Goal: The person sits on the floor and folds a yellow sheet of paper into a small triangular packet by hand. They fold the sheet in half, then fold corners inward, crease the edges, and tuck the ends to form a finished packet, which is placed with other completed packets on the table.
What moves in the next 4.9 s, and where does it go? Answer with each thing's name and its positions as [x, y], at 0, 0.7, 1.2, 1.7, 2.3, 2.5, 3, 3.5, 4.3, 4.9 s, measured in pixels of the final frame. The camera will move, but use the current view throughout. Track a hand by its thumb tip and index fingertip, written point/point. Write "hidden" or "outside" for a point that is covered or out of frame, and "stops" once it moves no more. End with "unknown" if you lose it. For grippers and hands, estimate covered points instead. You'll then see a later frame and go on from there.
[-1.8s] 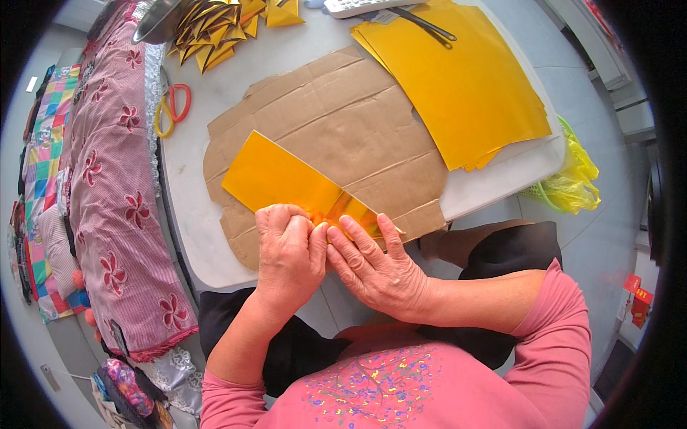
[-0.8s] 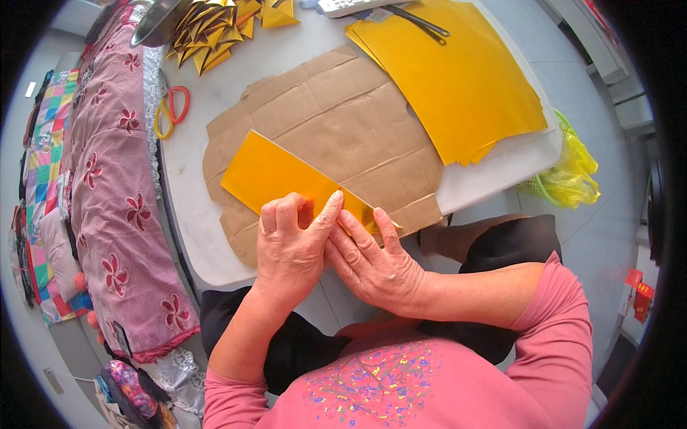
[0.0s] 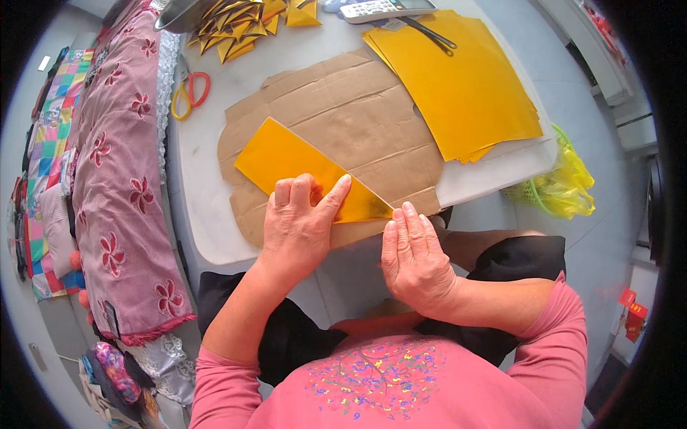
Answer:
folded gold foil paper sheet: [308, 174] [301, 169] [300, 171] [298, 169] [306, 173] [313, 171] [306, 180] [321, 198] stops
left hand: [330, 208]/[345, 182] [335, 212]/[340, 181] [346, 267]/[319, 215] [353, 260]/[332, 207] [351, 259]/[337, 208] [344, 254]/[338, 210] [317, 216]/[329, 222] [282, 226]/[279, 223] [276, 147]/[283, 135] [306, 212]/[301, 190]
right hand: [396, 252]/[395, 224] [364, 268]/[353, 206] [364, 245]/[355, 206] [362, 246]/[351, 207] [408, 232]/[398, 203] [404, 234]/[401, 222] [370, 254]/[377, 248] [348, 220]/[341, 157] [357, 237]/[357, 183] [367, 239]/[346, 215]

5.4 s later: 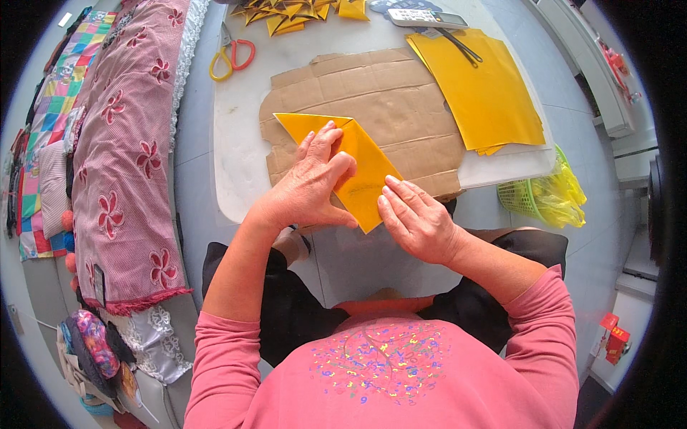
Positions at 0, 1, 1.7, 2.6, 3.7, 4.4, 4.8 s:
folded gold foil paper sheet: [350, 167] [350, 152] stops
left hand: [349, 218]/[350, 169] [349, 178]/[343, 177] [347, 177]/[338, 174] [347, 176]/[337, 174] [346, 176]/[338, 172] [351, 191]/[370, 157] [370, 181]/[371, 153]
right hand: [393, 218]/[387, 201] [398, 189]/[402, 165] [358, 243]/[350, 201] [358, 233]/[347, 200] [357, 233]/[345, 202] [357, 230]/[345, 203] [370, 239]/[361, 210]

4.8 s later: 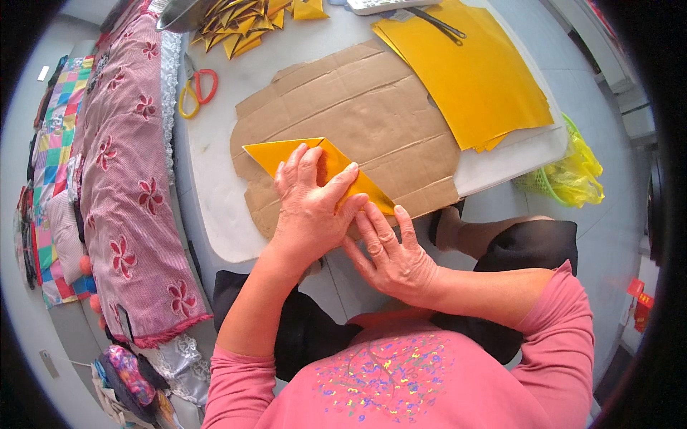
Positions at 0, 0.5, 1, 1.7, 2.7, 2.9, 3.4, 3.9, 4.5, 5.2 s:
folded gold foil paper sheet: [326, 175] [330, 174] [322, 171] [318, 171] [318, 172] [320, 173] [326, 175] [325, 177] [340, 197] [330, 176]
left hand: [356, 201]/[352, 171] [362, 204]/[353, 169] [358, 200]/[355, 164] [368, 248]/[349, 201] [357, 263]/[330, 202] [350, 261]/[319, 204] [348, 255]/[310, 203] [365, 246]/[322, 207] [307, 183]/[296, 177] [299, 191]/[288, 186]
right hand: [365, 262]/[351, 234] [363, 268]/[358, 214] [364, 258]/[356, 193] [369, 240]/[365, 193] [359, 235]/[339, 197] [368, 235]/[350, 197] [401, 252]/[406, 192] [376, 222]/[373, 190] [395, 217]/[387, 197] [387, 188]/[379, 166]

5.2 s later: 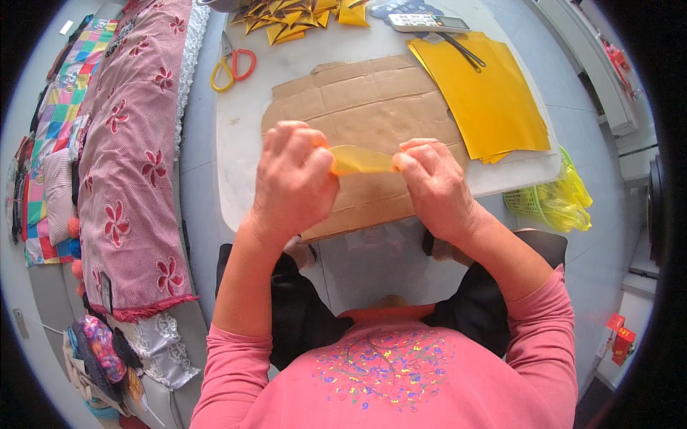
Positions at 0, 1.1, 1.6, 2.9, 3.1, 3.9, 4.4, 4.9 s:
folded gold foil paper sheet: [362, 161] [395, 194] [384, 195] [374, 191] stops
left hand: [331, 170]/[325, 163] [360, 227]/[371, 183] [362, 230]/[366, 202] [350, 181]/[343, 180] [349, 182]/[342, 181] [347, 181]/[342, 181] [348, 181]/[347, 178] [362, 206]/[362, 174]
right hand: [407, 180]/[403, 160] [424, 219]/[436, 155] [413, 212]/[407, 198] [405, 192]/[413, 189] [405, 192]/[415, 190] unknown

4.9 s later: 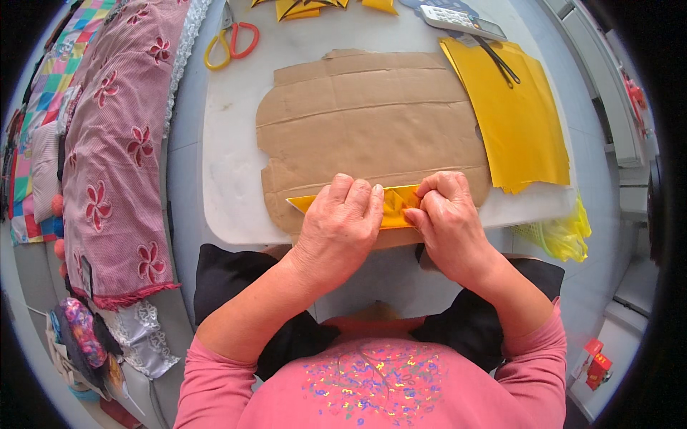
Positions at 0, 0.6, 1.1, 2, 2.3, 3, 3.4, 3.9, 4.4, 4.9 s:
folded gold foil paper sheet: [386, 207] [385, 203] [392, 203] [383, 187] [394, 188] [393, 98] [367, 102] [376, 100] [393, 88] [385, 96]
left hand: [366, 223]/[371, 187] [380, 253]/[385, 185] [378, 247]/[386, 185] [361, 188]/[383, 177] [380, 184]/[408, 182] [349, 100]/[337, 85] [374, 106]/[383, 100] [377, 112]/[386, 107] [372, 133]/[371, 125] [370, 125]/[369, 132]
right hand: [417, 214]/[424, 208] [395, 264]/[395, 205] [424, 259]/[429, 205] [413, 120]/[400, 133] [392, 138]/[380, 150] [414, 72]/[405, 83] [400, 69]/[378, 88] [398, 82]/[397, 98] [417, 78]/[414, 89] [405, 84]/[403, 95]

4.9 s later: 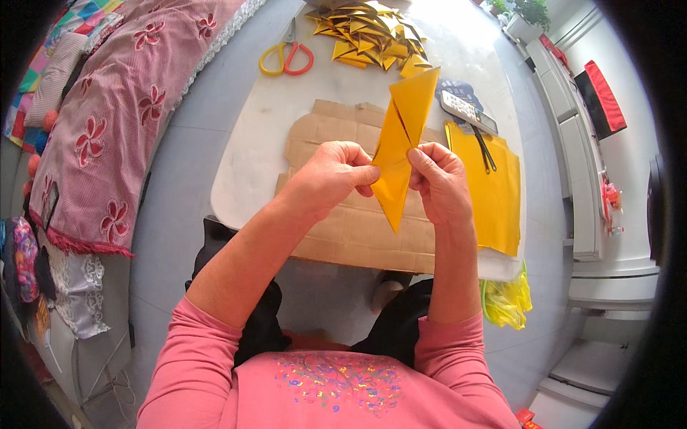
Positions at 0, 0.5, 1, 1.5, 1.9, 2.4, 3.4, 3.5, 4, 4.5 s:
folded gold foil paper sheet: [399, 152] [415, 157] [419, 158] [415, 134] [418, 117] [415, 120] [411, 122] [415, 122] [410, 123] [403, 116]
left hand: [383, 168]/[378, 174] [392, 186]/[409, 158] [394, 189]/[403, 182] [393, 172]/[403, 161] [398, 163]/[403, 154] [401, 167]/[402, 161] [397, 157]/[384, 142] [397, 162]/[382, 133] [394, 165]/[372, 125] [384, 155]/[382, 133]
right hand: [415, 149]/[410, 156] [436, 150]/[428, 153] [437, 150]/[433, 155] [424, 184]/[431, 157] [435, 169]/[429, 155] [451, 158]/[438, 153] [426, 157]/[424, 156] [425, 159]/[424, 159] [421, 159]/[421, 161] [410, 162]/[407, 157]

